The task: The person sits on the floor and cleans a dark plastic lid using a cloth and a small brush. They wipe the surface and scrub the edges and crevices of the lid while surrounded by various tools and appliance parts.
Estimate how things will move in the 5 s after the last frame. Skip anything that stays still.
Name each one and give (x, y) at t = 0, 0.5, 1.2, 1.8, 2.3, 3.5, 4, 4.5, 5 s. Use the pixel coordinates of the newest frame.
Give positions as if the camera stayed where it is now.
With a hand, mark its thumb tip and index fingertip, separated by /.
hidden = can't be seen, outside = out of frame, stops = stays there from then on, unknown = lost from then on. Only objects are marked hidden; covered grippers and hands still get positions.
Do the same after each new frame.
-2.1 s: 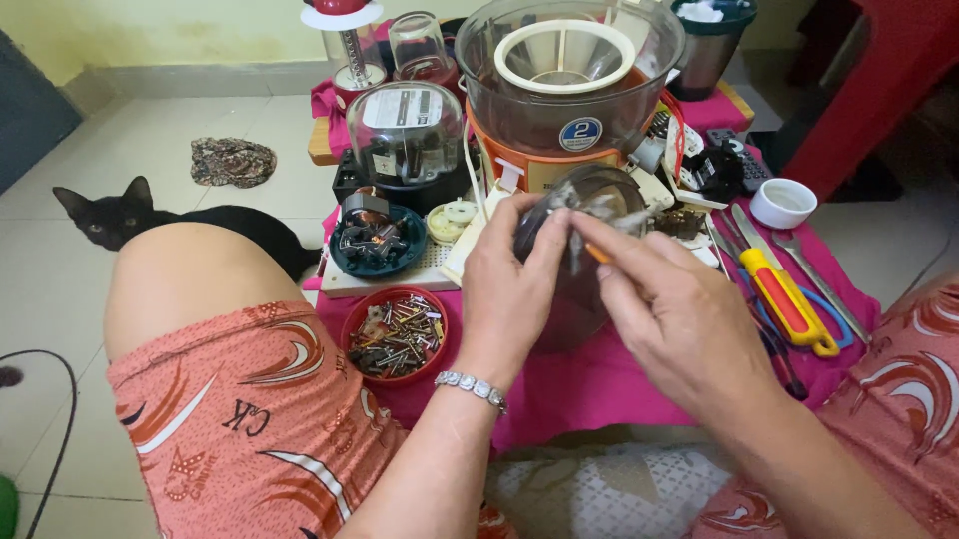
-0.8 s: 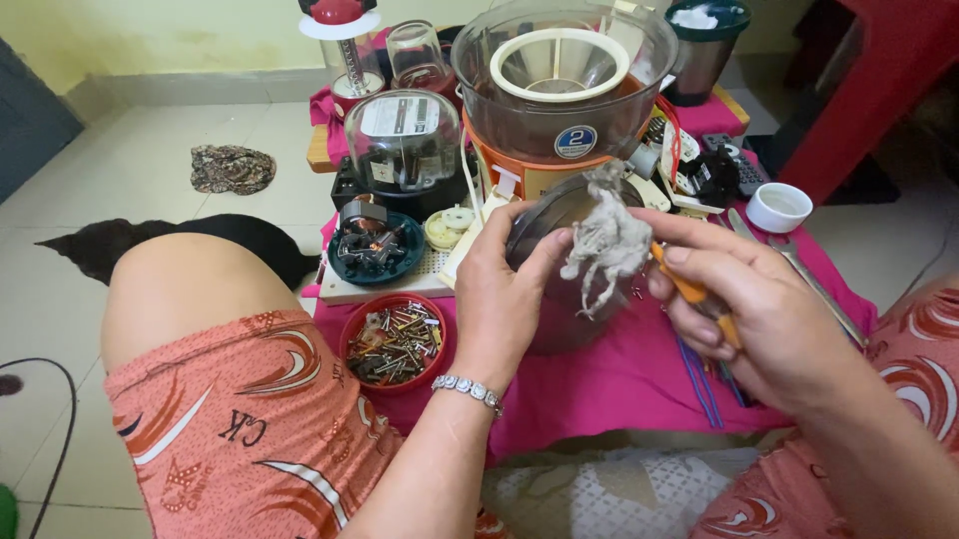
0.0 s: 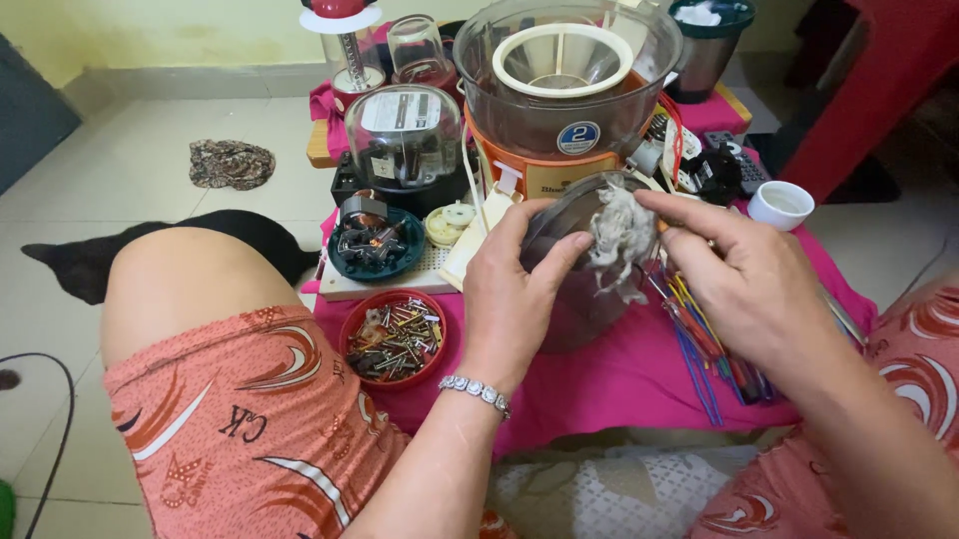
dark translucent plastic lid: (578, 273) (583, 271) (600, 298) (605, 310) (601, 300) (590, 290) stops
frayed gray cloth: (620, 232) (613, 241) (602, 270) (603, 277) (604, 267) (604, 267) (613, 251) (615, 248) (626, 265)
small orange-handled brush: (662, 228) (662, 240) (651, 269) (646, 273) (649, 272) (656, 273) (668, 256) (665, 247) hidden
left hand: (582, 244)/(558, 213) (578, 240)/(552, 212) (567, 246)/(580, 226) (575, 246)/(581, 226) (573, 246)/(586, 226) (575, 239)/(584, 216) (578, 238)/(581, 214) (589, 244)/(568, 185) (609, 254)/(579, 206)
right hand: (680, 242)/(647, 205) (683, 257)/(640, 208) (671, 281)/(622, 243) (668, 287)/(616, 242) (671, 286)/(623, 243) (680, 285)/(628, 233) (695, 278)/(641, 226) (688, 265)/(636, 218) (704, 268)/(639, 229)

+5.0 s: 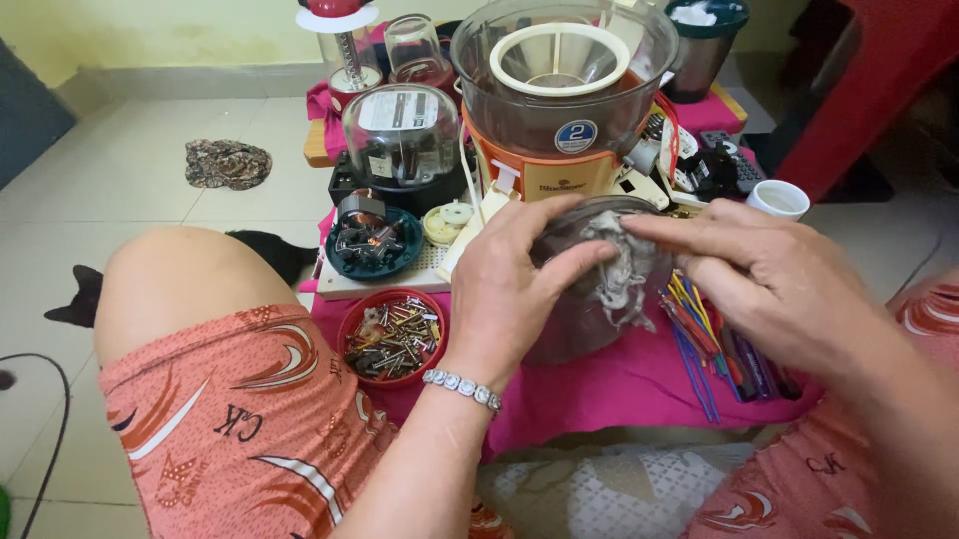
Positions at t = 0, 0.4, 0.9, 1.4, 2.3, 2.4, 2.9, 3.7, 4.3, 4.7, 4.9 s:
frayed gray cloth: (623, 264) (635, 259) (637, 254) (636, 254) (626, 246) (622, 243) (614, 249) (621, 252) (618, 252) (616, 258) (617, 260)
left hand: (607, 253)/(576, 204) (596, 247)/(566, 216) (580, 239)/(555, 213) (568, 238)/(545, 216) (589, 243)/(564, 218) (591, 245)/(566, 218) (575, 231)/(553, 227) (575, 227)/(540, 246) (566, 231)/(542, 239) stops
right hand: (702, 266)/(637, 227) (708, 251)/(662, 216) (708, 262)/(673, 224) (693, 267)/(666, 229) (665, 235)/(601, 217) (669, 236)/(605, 216) (670, 239)/(600, 221) (691, 247)/(610, 220) (707, 252)/(648, 220) (692, 259)/(641, 224) (689, 258)/(637, 221)

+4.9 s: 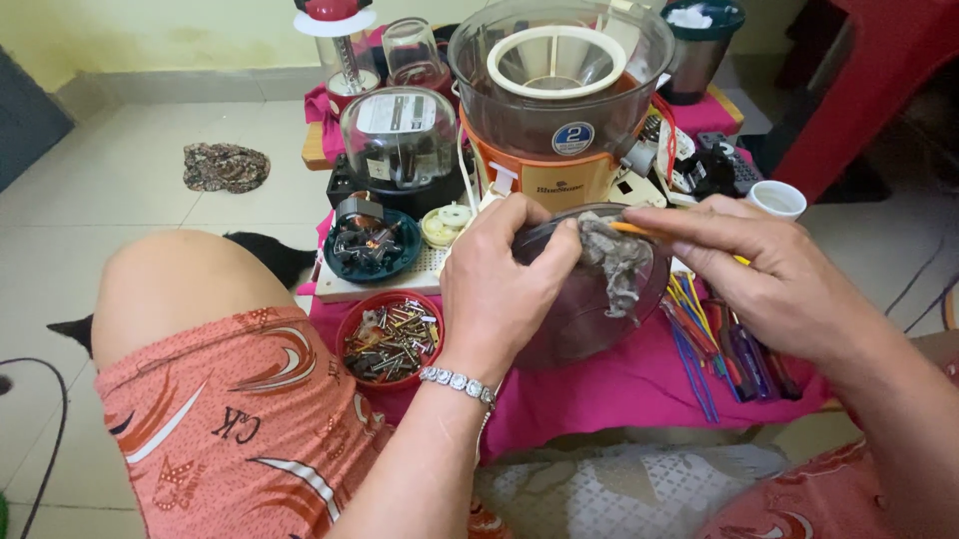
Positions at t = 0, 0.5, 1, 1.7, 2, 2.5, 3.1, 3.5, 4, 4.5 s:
dark translucent plastic lid: (587, 290) (589, 286) (592, 288) (589, 284) (578, 277) (591, 279) (590, 280) (593, 280) (605, 278) (600, 285)
frayed gray cloth: (617, 258) (619, 256) (631, 255) (650, 257) (638, 250) (630, 245) (650, 255) (596, 230) (665, 245) (624, 237)
small orange-handled brush: (635, 231) (619, 228) (634, 227) (682, 240) (679, 248) (640, 222) (681, 239) (593, 239) hidden hidden
left hand: (566, 232)/(543, 242) (568, 230)/(547, 236) (615, 254)/(554, 239) (593, 246)/(540, 240) (580, 232)/(525, 235) (594, 240)/(538, 236) (594, 246)/(549, 219) (594, 246)/(553, 221) (594, 264)/(572, 213) (626, 261)/(577, 215)
right hand: (689, 255)/(637, 219) (699, 246)/(628, 226) (689, 251)/(644, 225) (722, 271)/(687, 236) (706, 282)/(680, 242) (692, 257)/(649, 221) (725, 279)/(690, 237) (649, 279)/(603, 241) (755, 247)/(712, 226) (681, 256)/(639, 234)

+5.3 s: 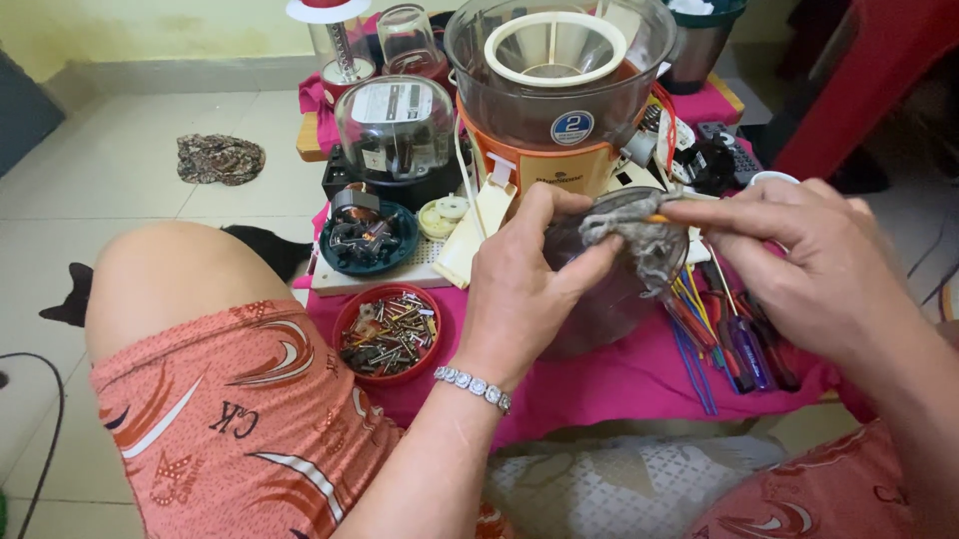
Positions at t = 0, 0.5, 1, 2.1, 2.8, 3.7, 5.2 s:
dark translucent plastic lid: (605, 279) (605, 280) (600, 280) (589, 267) (589, 270) (584, 265) (566, 276)
frayed gray cloth: (641, 240) (650, 241) (635, 235) (620, 223) (619, 224) (638, 224) (628, 245)
left hand: (611, 251)/(580, 212) (625, 264)/(584, 214) (607, 254)/(583, 196) (585, 244)/(559, 187) (583, 244)/(558, 192) (580, 239)/(552, 191) (580, 243)/(534, 210)
right hand: (720, 238)/(675, 220) (731, 234)/(685, 208) (695, 231)/(666, 208) (675, 218)/(640, 195) (680, 223)/(629, 199) (697, 239)/(678, 214) (674, 268)/(659, 238)

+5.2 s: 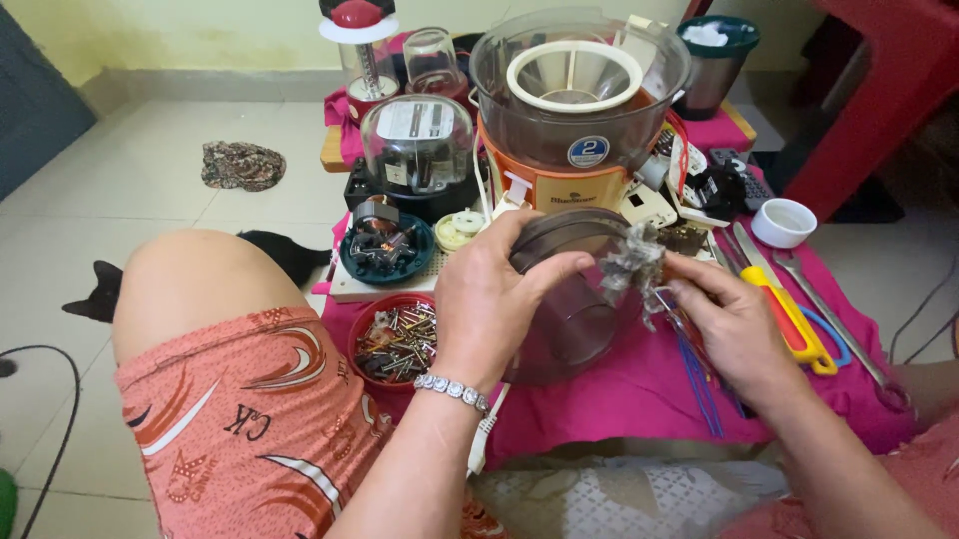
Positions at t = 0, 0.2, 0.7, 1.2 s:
frayed gray cloth: (632, 265) (631, 249) stops
right hand: (677, 289)/(663, 259) (679, 267)/(653, 231) (675, 275)/(659, 249) (685, 266)/(659, 229)

